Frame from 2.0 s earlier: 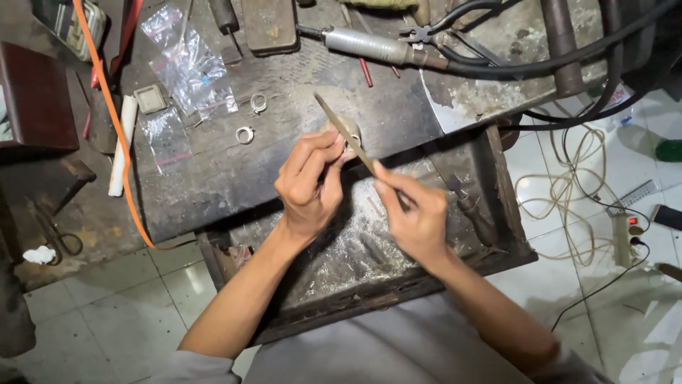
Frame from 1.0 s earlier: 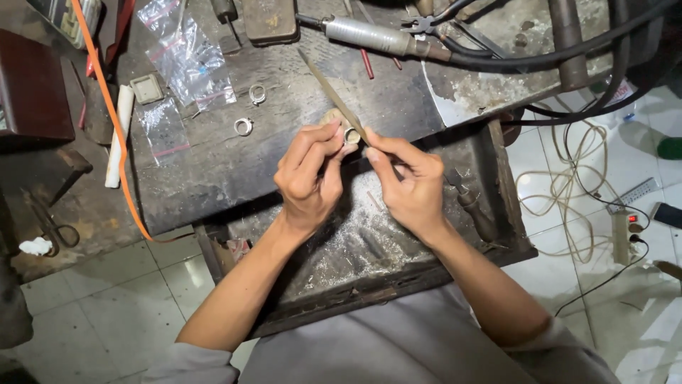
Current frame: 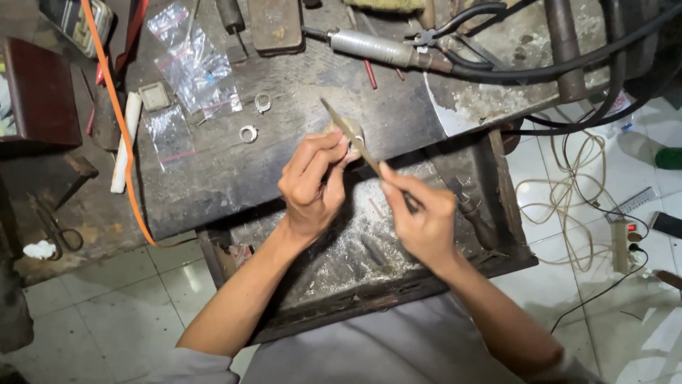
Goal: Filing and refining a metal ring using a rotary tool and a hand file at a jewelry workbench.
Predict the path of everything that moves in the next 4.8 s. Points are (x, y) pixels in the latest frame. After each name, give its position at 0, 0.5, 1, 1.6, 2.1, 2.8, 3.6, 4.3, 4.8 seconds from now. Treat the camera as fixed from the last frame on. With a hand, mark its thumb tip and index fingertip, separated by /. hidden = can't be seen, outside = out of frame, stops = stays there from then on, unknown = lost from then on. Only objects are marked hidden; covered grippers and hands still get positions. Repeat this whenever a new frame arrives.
flat metal hand file: (361, 148) (393, 113) (390, 143) (384, 150) (370, 144) (373, 152) (370, 152) (350, 125) (377, 154)
left hand: (354, 149)/(347, 150) (347, 142)/(347, 128) (352, 137)/(369, 126) (354, 147)/(368, 125) (353, 147)/(366, 125) (355, 146)/(363, 127) (356, 145)/(364, 126) (358, 146)/(367, 130) (360, 146)/(369, 129)
right hand: (387, 186)/(379, 173) (420, 159)/(413, 131) (425, 166)/(412, 157) (414, 173)/(399, 164) (402, 174)/(388, 165) (403, 186)/(390, 171) (405, 187)/(391, 172) (389, 162)/(376, 147) (409, 188)/(398, 175)

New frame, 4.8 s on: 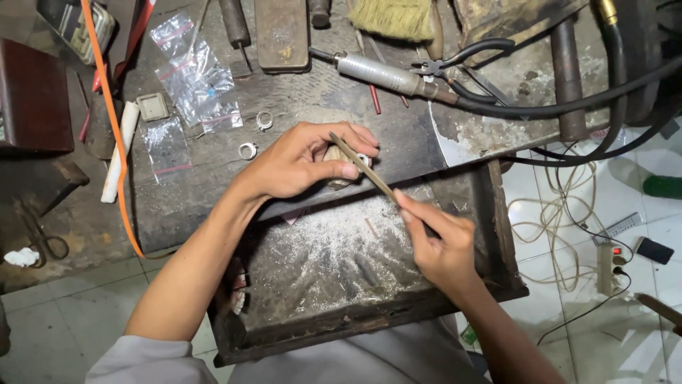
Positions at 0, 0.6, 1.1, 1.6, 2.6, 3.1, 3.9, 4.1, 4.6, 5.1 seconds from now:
flat metal hand file: (377, 180) (356, 150) (359, 154) (374, 174) (373, 172) (361, 153) (362, 153) (376, 177) (380, 186) (406, 160)
right hand: (407, 216)/(396, 203) (395, 192)/(383, 178) (397, 194)/(384, 177) (404, 212)/(393, 197) (402, 207)/(390, 191) (392, 192)/(381, 176) (395, 194)/(384, 179) (404, 216)/(395, 200) (407, 222)/(395, 201) (429, 200)/(418, 179)

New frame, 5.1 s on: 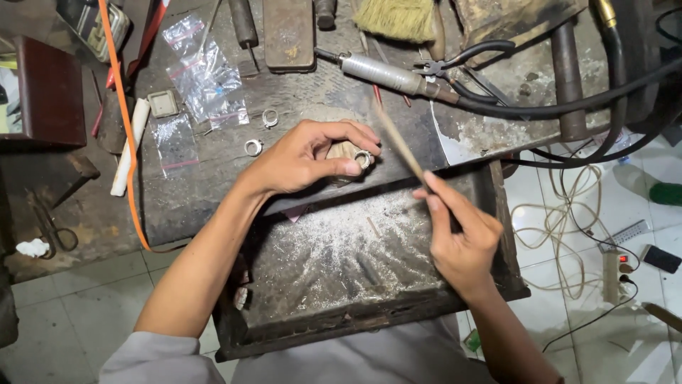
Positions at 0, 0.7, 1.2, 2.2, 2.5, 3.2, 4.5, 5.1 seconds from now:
flat metal hand file: (408, 156) (373, 161) (372, 168) (386, 187) (365, 150) (379, 164) (372, 184) (373, 178)
left hand: (359, 174)/(372, 153) (356, 169)/(371, 151) (361, 170)/(375, 150) (359, 171)/(372, 151) (360, 170)/(373, 152) (361, 169)/(374, 151) (357, 173)/(343, 158) (356, 168)/(347, 174)
right hand: (431, 196)/(420, 174) (406, 206)/(395, 198) (406, 213)/(393, 205) (411, 224)/(401, 218) (398, 198)/(388, 191) (408, 204)/(399, 198) (396, 223)/(386, 208) (397, 222)/(387, 207)

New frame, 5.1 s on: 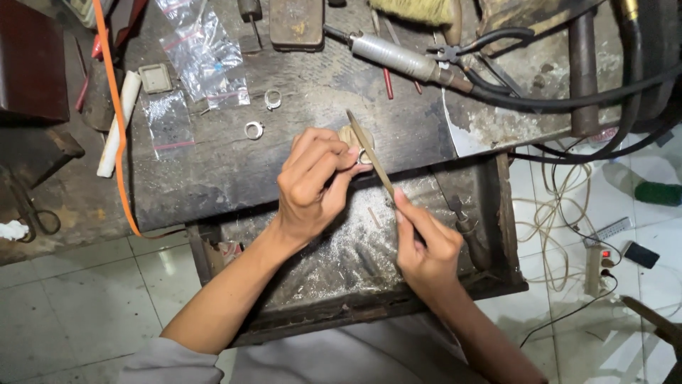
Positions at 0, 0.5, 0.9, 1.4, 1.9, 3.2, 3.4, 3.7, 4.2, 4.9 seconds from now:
flat metal hand file: (379, 169) (368, 146) (364, 138) (370, 155) (375, 170) (368, 136) (377, 117) (369, 115) (360, 93) (394, 85)
silver ring: (363, 157) (366, 159) (366, 158) (365, 160) (365, 161) (366, 158) (366, 158) (367, 161) (368, 163) (383, 154)
left hand: (365, 157)/(355, 163) (368, 160)/(355, 165) (366, 156)/(355, 165) (366, 159)/(356, 166) (366, 158)/(354, 165) (363, 160)/(353, 167) (369, 164)/(355, 163) (371, 171)/(360, 162) (366, 169)/(362, 158) (366, 160)/(365, 154)
right hand: (403, 214)/(393, 199) (401, 199)/(388, 183) (399, 191)/(384, 175) (401, 207)/(390, 190) (399, 214)/(390, 198) (391, 187)/(385, 171) (406, 176)/(407, 146) (385, 167)/(376, 154) (384, 156)/(376, 148) (379, 173)/(398, 141)

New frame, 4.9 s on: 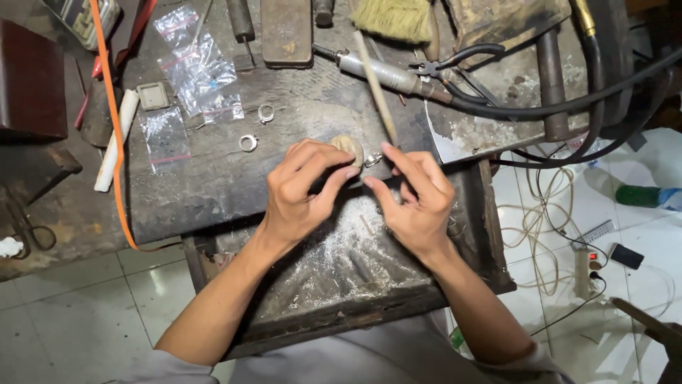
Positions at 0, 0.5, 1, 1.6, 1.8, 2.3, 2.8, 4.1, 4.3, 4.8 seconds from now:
flat metal hand file: (379, 96) (371, 96) (347, 92) (375, 177) (372, 178) (370, 180) (372, 187) (361, 169) (352, 141) (348, 143)
silver ring: (372, 160) (372, 163) (340, 158) (354, 164) stops
left hand: (356, 165)/(354, 160) (348, 163)/(349, 151) (353, 166)/(339, 128) (359, 171)/(347, 156) (360, 171)/(348, 156) (358, 170)/(347, 155) (355, 171)/(348, 162) (351, 166)/(347, 167) stops
right hand: (369, 178)/(385, 148) (372, 171)/(378, 158) (372, 166)/(369, 135) (392, 226)/(387, 199) (390, 224)/(391, 199) (387, 217)/(380, 203) (390, 225)/(380, 218) (387, 213)/(378, 206) (381, 191)/(371, 185) (379, 192)/(368, 184)

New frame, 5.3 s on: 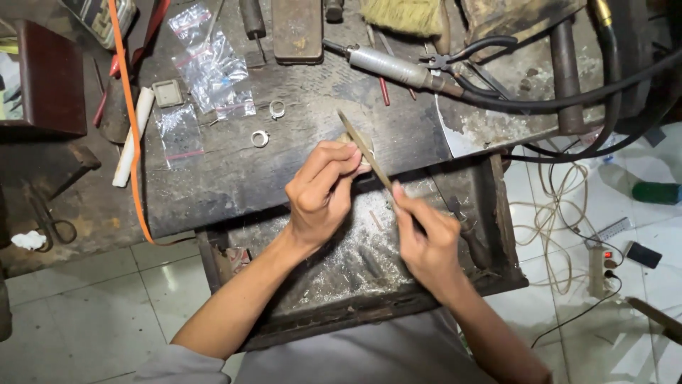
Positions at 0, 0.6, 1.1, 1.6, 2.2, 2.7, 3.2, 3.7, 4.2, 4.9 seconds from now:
flat metal hand file: (375, 165) (381, 163) (366, 141) (362, 140) (381, 176) (378, 165) (364, 142) (356, 125) (366, 136) (359, 138)
right hand: (400, 210)/(390, 203) (400, 203)/(394, 198) (393, 184)/(384, 180) (390, 188)/(378, 184) (400, 214)/(395, 206) (399, 204)/(394, 197) (390, 186)/(384, 178) (386, 176)/(377, 168) (391, 181)/(384, 174) (387, 182)/(377, 167)

